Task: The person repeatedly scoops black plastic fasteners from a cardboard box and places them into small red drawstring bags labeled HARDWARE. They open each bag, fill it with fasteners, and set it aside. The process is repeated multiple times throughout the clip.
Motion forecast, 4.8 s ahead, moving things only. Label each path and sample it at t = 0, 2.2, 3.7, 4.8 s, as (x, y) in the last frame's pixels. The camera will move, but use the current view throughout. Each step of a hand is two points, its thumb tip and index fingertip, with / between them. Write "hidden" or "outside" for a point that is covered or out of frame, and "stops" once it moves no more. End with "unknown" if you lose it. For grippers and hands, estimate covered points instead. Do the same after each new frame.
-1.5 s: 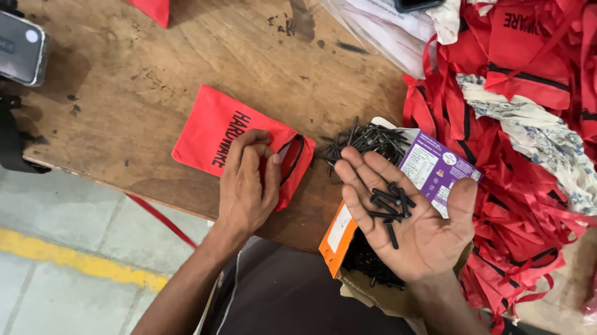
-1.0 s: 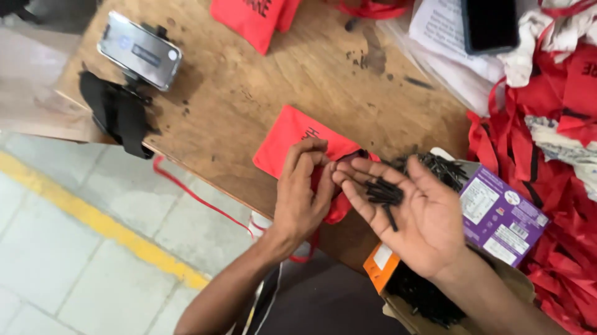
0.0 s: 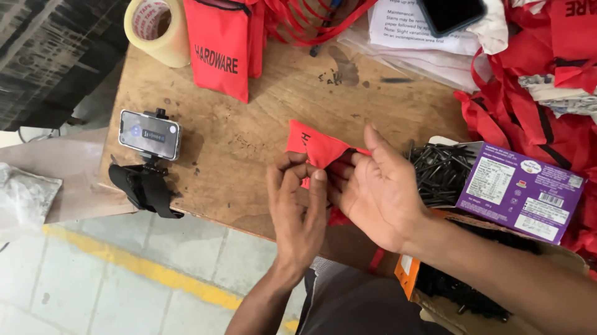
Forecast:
left hand: (320, 174)/(318, 172) (289, 184)/(287, 175) (299, 174)/(297, 172) (297, 186)/(294, 174)

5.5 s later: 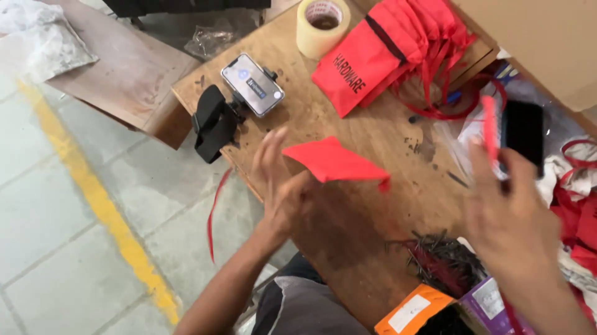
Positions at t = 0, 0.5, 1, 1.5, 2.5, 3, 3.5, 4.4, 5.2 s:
red HARDWARE bag: (336, 163) (377, 71) (358, 70) (350, 70) (371, 71) stops
red HARDWARE bag: (491, 130) outside (596, 236) (469, 171) (399, 180) (402, 183) (405, 181) (370, 186) (374, 187)
roll of clear tape: (323, 24) (323, 24) (323, 24) (323, 24) outside (358, 103) (362, 106) (355, 106) (355, 106)
left hand: (314, 181)/(316, 163) (346, 69)/(361, 52) (363, 108)/(379, 76) (369, 114)/(368, 81) (318, 12)/outside (343, 140)/(354, 115) (344, 147)/(365, 103) (386, 222)/(389, 203) (387, 209)/(380, 204)
right hand: (474, 199)/(473, 146) (580, 266)/outside (575, 275)/outside (481, 238)/(489, 189) (395, 207)/(364, 175) (394, 207)/(365, 176) (399, 206)/(373, 176) (485, 277)/(480, 251) (453, 271)/(449, 257)

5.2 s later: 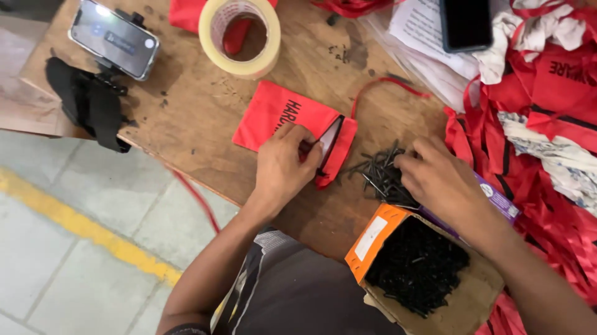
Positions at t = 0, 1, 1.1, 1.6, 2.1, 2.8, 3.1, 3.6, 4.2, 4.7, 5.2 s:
red HARDWARE bag: (294, 128) (290, 134) (293, 138) (307, 154) (303, 153) (273, 132) stops
handful of black screws: hidden hidden hidden hidden hidden hidden hidden (458, 242) (390, 183) (384, 176) (384, 178)
black hex key: hidden (425, 164) (371, 159) hidden hidden hidden hidden hidden hidden hidden hidden
left hand: (317, 145)/(309, 142) (316, 153)/(308, 148) (317, 155)/(308, 150) (293, 147)/(286, 148) (320, 163)/(317, 157) (318, 157)/(313, 139) (323, 165)/(321, 152) (409, 202)/(428, 188) (369, 156)/(411, 148) (365, 154)/(409, 135) (364, 152)/(410, 136)
right hand: (406, 178)/(399, 166) (425, 167)/(424, 153) (393, 165)/(391, 152) (349, 163)/(326, 142) (399, 183)/(380, 160) (416, 281)/(397, 243) (444, 296)/(432, 258) (466, 262)/(457, 240) (445, 263)/(438, 235) (433, 294)/(418, 269) (438, 280)/(425, 256)

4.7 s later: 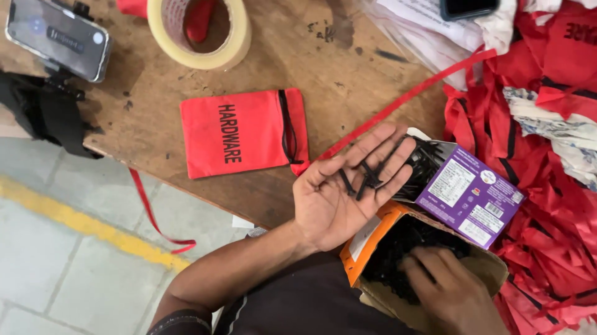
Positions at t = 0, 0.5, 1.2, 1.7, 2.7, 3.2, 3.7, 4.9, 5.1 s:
handful of black screws: (364, 179) (364, 181) (374, 186) (378, 203) (375, 190) (369, 189) (372, 189) (383, 181) (389, 176)
left hand: (339, 155)/(394, 126) (338, 154)/(394, 128) (349, 156)/(406, 138) (349, 163)/(415, 154) (345, 152)/(411, 149) (342, 152)/(403, 141) (354, 161)/(405, 144) (364, 150)/(419, 133) (401, 169)/(446, 155)
right hand: (424, 286)/(409, 261) (430, 273)/(417, 249) (462, 265)/(463, 249) (466, 197)/(466, 183) (370, 228)/(371, 201) (375, 228)/(379, 212) (363, 228)/(366, 208) (488, 181)/(457, 145) (475, 174)/(438, 142)

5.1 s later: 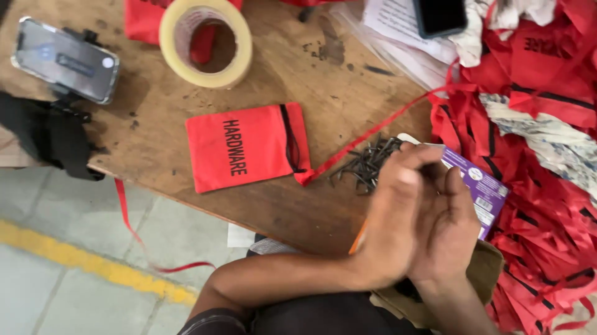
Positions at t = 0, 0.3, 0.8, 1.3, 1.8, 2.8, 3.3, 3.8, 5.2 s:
red HARDWARE bag: (247, 146) (247, 146) (254, 150) (251, 149) (261, 151) (275, 154) (307, 93) (310, 83) outside
handful of black screws: (386, 181) (392, 175) (401, 167) (319, 142) (307, 147) hidden hidden hidden hidden
left hand: (398, 171)/(435, 159) (433, 190)/(461, 165) (303, 159)/(286, 136) (285, 157)/(263, 131) (289, 161)/(269, 138) (243, 162)/(220, 138) (256, 131)/(251, 113) (289, 149)/(298, 136) (259, 141)/(261, 131)
right hand: (460, 175)/(425, 149) (449, 173)/(412, 148) (437, 133)/(388, 137) (328, 102)/(299, 125) (326, 100)/(289, 129) (332, 153)/(309, 125) (308, 146)/(298, 124) (341, 103)/(343, 86) outside

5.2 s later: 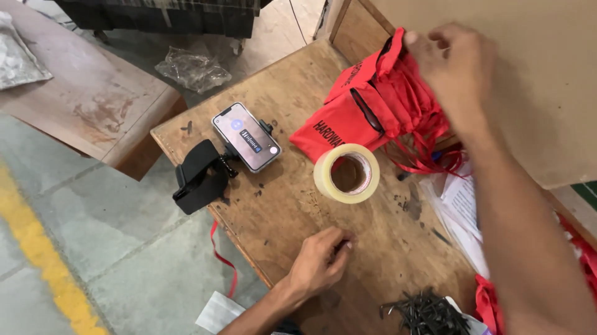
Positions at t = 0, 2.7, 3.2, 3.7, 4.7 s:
left hand: (348, 246)/(353, 239) (374, 263)/(380, 255) (369, 261)/(372, 254) (380, 276)/(379, 265) (412, 304)/(416, 297)

